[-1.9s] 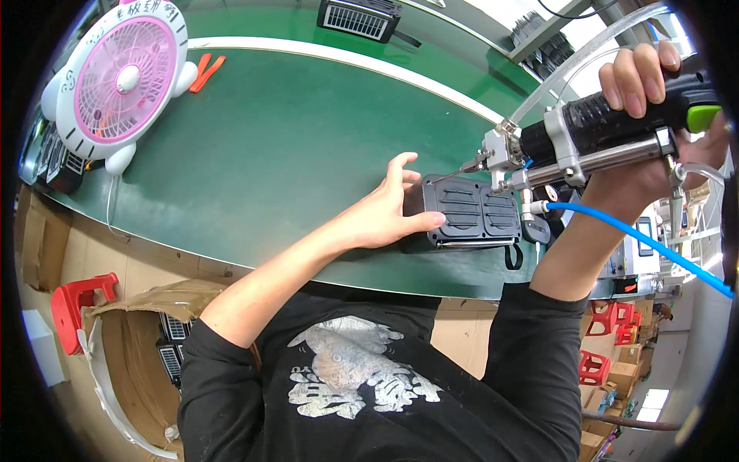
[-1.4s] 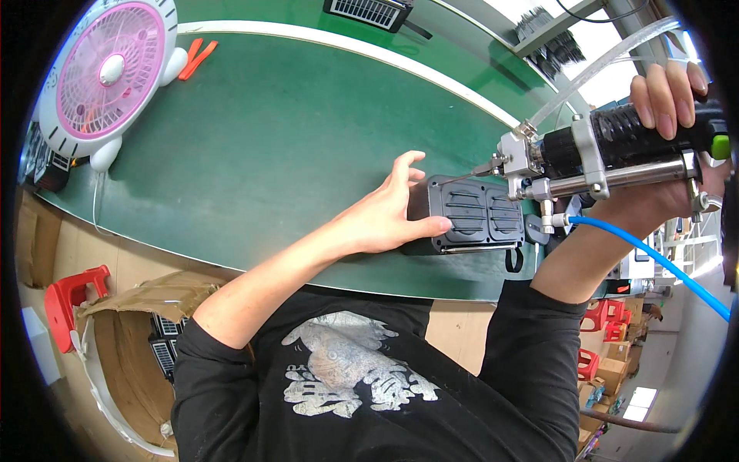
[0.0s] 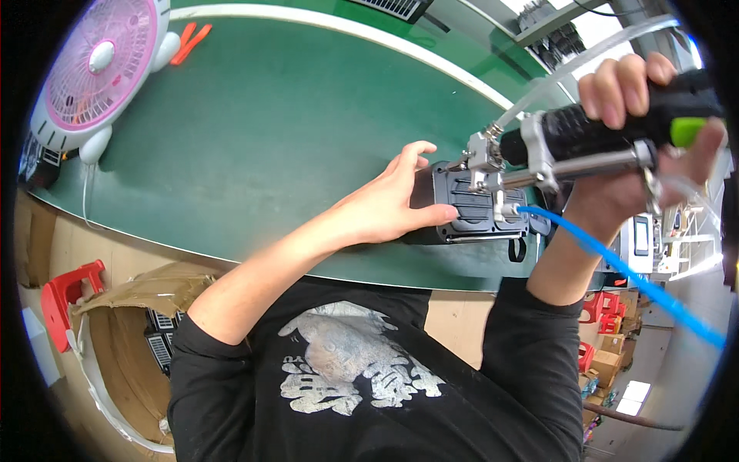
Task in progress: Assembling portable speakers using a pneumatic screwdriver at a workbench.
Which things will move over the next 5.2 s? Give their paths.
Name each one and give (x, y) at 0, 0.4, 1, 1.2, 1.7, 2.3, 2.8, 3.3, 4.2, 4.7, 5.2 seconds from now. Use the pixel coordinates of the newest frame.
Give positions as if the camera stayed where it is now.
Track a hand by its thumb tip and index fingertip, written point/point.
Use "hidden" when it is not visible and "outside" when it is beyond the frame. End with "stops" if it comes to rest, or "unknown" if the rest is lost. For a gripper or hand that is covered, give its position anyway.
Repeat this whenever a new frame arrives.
black portable speaker with solar panel: (468, 206) (467, 202) (465, 201) (461, 199) (467, 206) (406, 222) (414, 252) (391, 275) (240, 354) (134, 328) (155, 301)
black and green pneumatic screwdriver: (577, 133) (663, 209) (621, 224) (583, 233) (676, 158) (640, 109) stops
left hand: (455, 217)/(428, 146) (431, 255)/(452, 161) (420, 252)/(453, 163) (419, 249)/(450, 165) (418, 238)/(439, 156) (355, 263)/(378, 220) (350, 284)/(373, 272) (313, 338)/(302, 282) (243, 403)/(169, 378) (142, 353)/(145, 344) (157, 320)/(163, 316)

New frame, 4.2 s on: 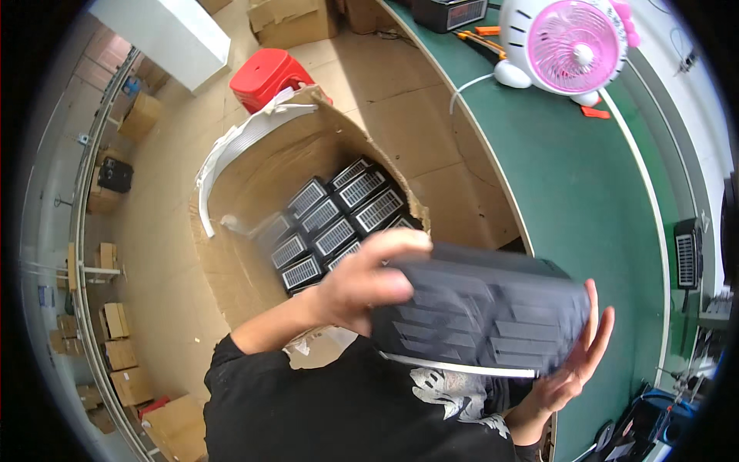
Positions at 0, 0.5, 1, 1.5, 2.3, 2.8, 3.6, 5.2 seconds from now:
black portable speaker with solar panel: (479, 312) (311, 165) (341, 177) hidden hidden hidden hidden hidden
black portable speaker with solar panel: (688, 254) (688, 254) (688, 254) (688, 254) (688, 254) (702, 284) (674, 313) (639, 373)
left hand: (406, 332)/(422, 253) (292, 181)/(299, 181) (326, 185)/(329, 189) (310, 123)/(299, 111) (669, 253)/(693, 216) (671, 262)/(695, 242) (630, 277)/(669, 226) (599, 381)/(640, 342)
right hand: (573, 397)/(608, 305) (600, 353)/(605, 309) (604, 378)/(603, 353) unknown

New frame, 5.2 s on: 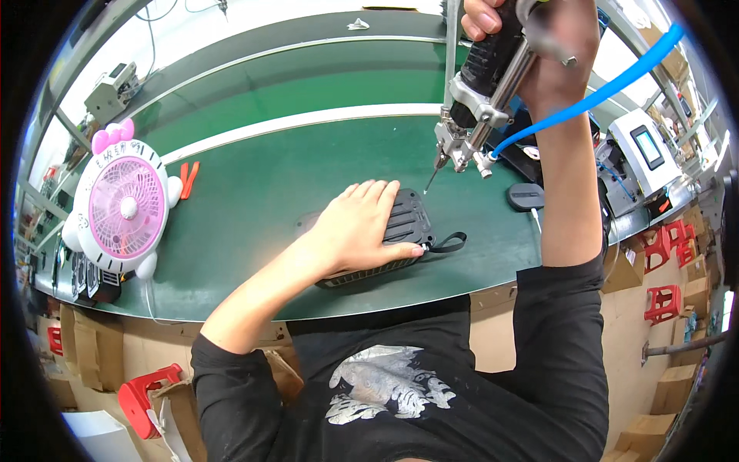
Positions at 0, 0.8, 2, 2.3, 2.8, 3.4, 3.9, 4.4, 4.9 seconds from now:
black and green pneumatic screwdriver: (491, 64) (482, 20) (482, 20) (482, 20) (482, 20) (496, 46) (477, 71) (457, 102) (453, 96)
left hand: (413, 248)/(391, 180) (419, 254)/(393, 190) (430, 252)/(399, 189) (427, 254)/(399, 194) (416, 254)/(391, 187) (418, 254)/(388, 185) (423, 253)/(391, 186) stops
right hand: outside (428, 210)/(425, 204) (436, 206)/(432, 198) (430, 206)/(429, 200) (542, 16)/outside outside outside (523, 2)/(475, 5) outside

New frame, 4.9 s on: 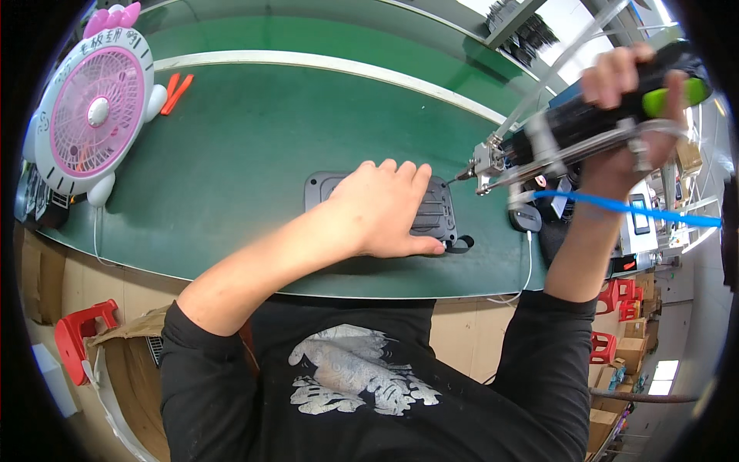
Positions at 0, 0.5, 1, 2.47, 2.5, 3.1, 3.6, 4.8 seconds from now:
black portable speaker with solar panel: (381, 211) (382, 210) (380, 212) (383, 214) (383, 215) (382, 214) (382, 213) (417, 210)
black and green pneumatic screwdriver: (577, 125) (632, 189) (596, 196) (563, 68) (556, 68) (543, 76) (492, 82) (617, 172)
left hand: (433, 244)/(416, 168) (431, 250)/(415, 166) (428, 259)/(416, 168) (320, 264)/(330, 161) (321, 264)/(330, 161) (321, 270)/(331, 163) (326, 269)/(336, 165) (370, 217)/(365, 159)

